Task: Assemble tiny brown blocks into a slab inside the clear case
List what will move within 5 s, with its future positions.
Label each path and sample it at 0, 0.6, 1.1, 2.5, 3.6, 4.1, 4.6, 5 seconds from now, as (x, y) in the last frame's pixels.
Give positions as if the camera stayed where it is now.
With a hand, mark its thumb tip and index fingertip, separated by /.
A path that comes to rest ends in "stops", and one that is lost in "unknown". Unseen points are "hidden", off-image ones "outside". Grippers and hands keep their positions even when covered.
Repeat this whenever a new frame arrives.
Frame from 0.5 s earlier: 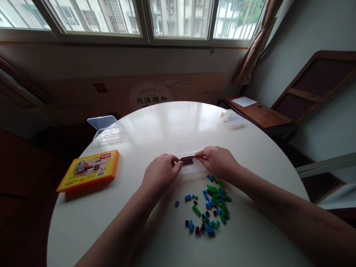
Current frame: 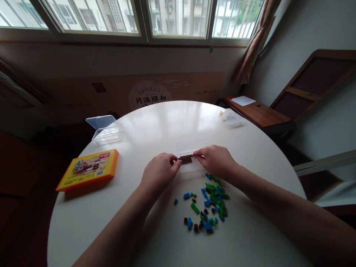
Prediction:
tiny brown block: (214, 211) (214, 211) (215, 210) (202, 165) (196, 156) stops
left hand: (180, 161)/(178, 162) (182, 177)/(175, 182) (184, 220)/(175, 221) (168, 181)/(167, 184) (170, 178)/(168, 181) stops
right hand: (196, 155)/(193, 155) (205, 169)/(197, 171) (220, 202)/(219, 214) (205, 168)/(202, 171) (200, 157)/(196, 158) stops

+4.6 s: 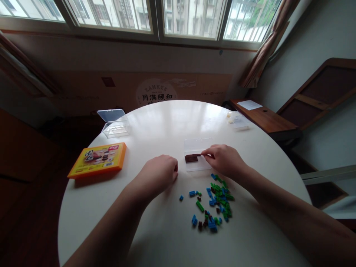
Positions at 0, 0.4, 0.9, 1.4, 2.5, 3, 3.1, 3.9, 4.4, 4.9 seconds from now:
left hand: (176, 175)/(174, 177) (176, 175)/(174, 177) (176, 175)/(174, 178) (175, 175)/(175, 177) (175, 175)/(174, 178) (175, 175)/(174, 178) (176, 175)/(174, 178) (177, 169)/(177, 172) (198, 160)/(196, 163) (204, 163)/(202, 164)
right hand: (206, 155)/(201, 155) (206, 156)/(201, 156) (205, 157)/(201, 158) (205, 157)/(200, 158) (202, 154)/(201, 156) (202, 154)/(201, 156) (202, 155)/(201, 156) (209, 148)/(206, 148) (203, 162)/(198, 159) (206, 162)/(204, 161)

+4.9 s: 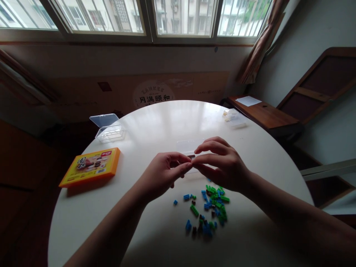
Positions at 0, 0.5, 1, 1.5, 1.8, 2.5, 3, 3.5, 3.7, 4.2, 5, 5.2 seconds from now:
tiny brown block: (192, 162) (193, 163) (193, 166) (193, 163) (201, 156) (199, 162) stops
left hand: (195, 166)/(194, 167) (195, 167)/(194, 167) (197, 171)/(193, 170) (193, 165)/(190, 167) (175, 156)/(170, 160) (193, 221)/(205, 227) (193, 235)/(213, 243) (188, 243)/(212, 249) (184, 226)/(205, 230) (179, 219)/(193, 223) (179, 217)/(190, 220) (185, 221)/(187, 223)
right hand: (197, 165)/(194, 165) (197, 167)/(194, 166) (197, 169)/(194, 168) (200, 167)/(197, 164) (205, 158)/(201, 158) (207, 159)/(204, 159) (235, 218)/(226, 235) (234, 221)/(229, 235) (231, 221)/(221, 235) (230, 223)/(220, 236) (229, 219)/(223, 234) (227, 220)/(219, 234)

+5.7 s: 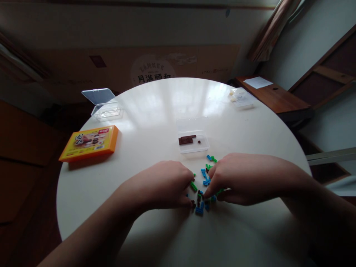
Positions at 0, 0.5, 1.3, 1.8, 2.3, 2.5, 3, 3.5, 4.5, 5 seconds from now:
left hand: (195, 204)/(181, 198) (183, 171)/(168, 175) (178, 138)/(174, 140) (179, 141)/(177, 140) (179, 142)/(177, 140) (179, 142)/(177, 140) (179, 142)/(178, 142) (179, 142)/(178, 142) (180, 139)/(177, 138) (180, 141)/(176, 138)
right hand: (223, 198)/(206, 208) (219, 187)/(221, 197) (207, 139)/(198, 142) (203, 140)/(195, 142) (202, 139)/(196, 141) (201, 140)/(195, 142) (197, 139)/(195, 140) (197, 139)/(194, 140) (216, 188)/(217, 196) (211, 189)/(216, 195)

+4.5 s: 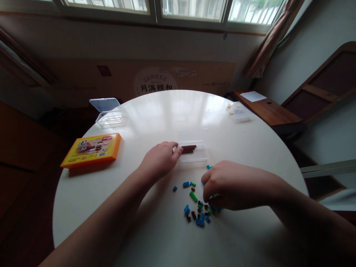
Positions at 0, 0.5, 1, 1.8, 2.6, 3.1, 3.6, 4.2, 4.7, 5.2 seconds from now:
tiny brown block: (200, 208) (199, 204) (199, 203) (198, 150) (196, 149) stops
left hand: (182, 149)/(178, 147) (181, 150)/(178, 147) (181, 151)/(178, 146) (181, 152)/(180, 151) (181, 152)/(179, 151) (181, 152)/(179, 151) (181, 153)/(179, 151) (182, 150)/(178, 150) (180, 159)/(167, 169) (180, 160)/(167, 170)
right hand: (216, 198)/(218, 207) (211, 200)/(217, 206) (210, 199)/(215, 205) (200, 150)/(198, 152) (201, 150)/(196, 151) (201, 149)/(196, 149) (200, 149)/(194, 150) (204, 147)/(198, 147) (220, 190)/(217, 199) (215, 192)/(221, 197)

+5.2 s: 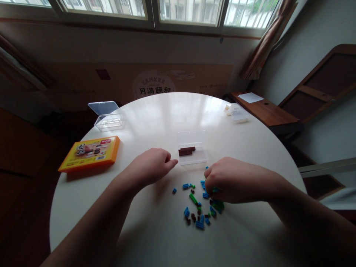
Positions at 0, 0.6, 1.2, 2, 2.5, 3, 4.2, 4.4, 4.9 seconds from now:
tiny brown block: hidden (210, 192) (200, 161) (198, 152) (197, 153) (194, 152) (189, 154) stops
left hand: (179, 162)/(167, 172) (179, 161)/(167, 171) (179, 153)/(170, 159) (181, 155)/(176, 154) stops
right hand: (215, 193)/(220, 199) (215, 191)/(221, 197) (203, 164)/(201, 164) (199, 153)/(197, 154) (198, 153)/(196, 154) (198, 151)/(196, 152) (198, 156)/(195, 159) stops

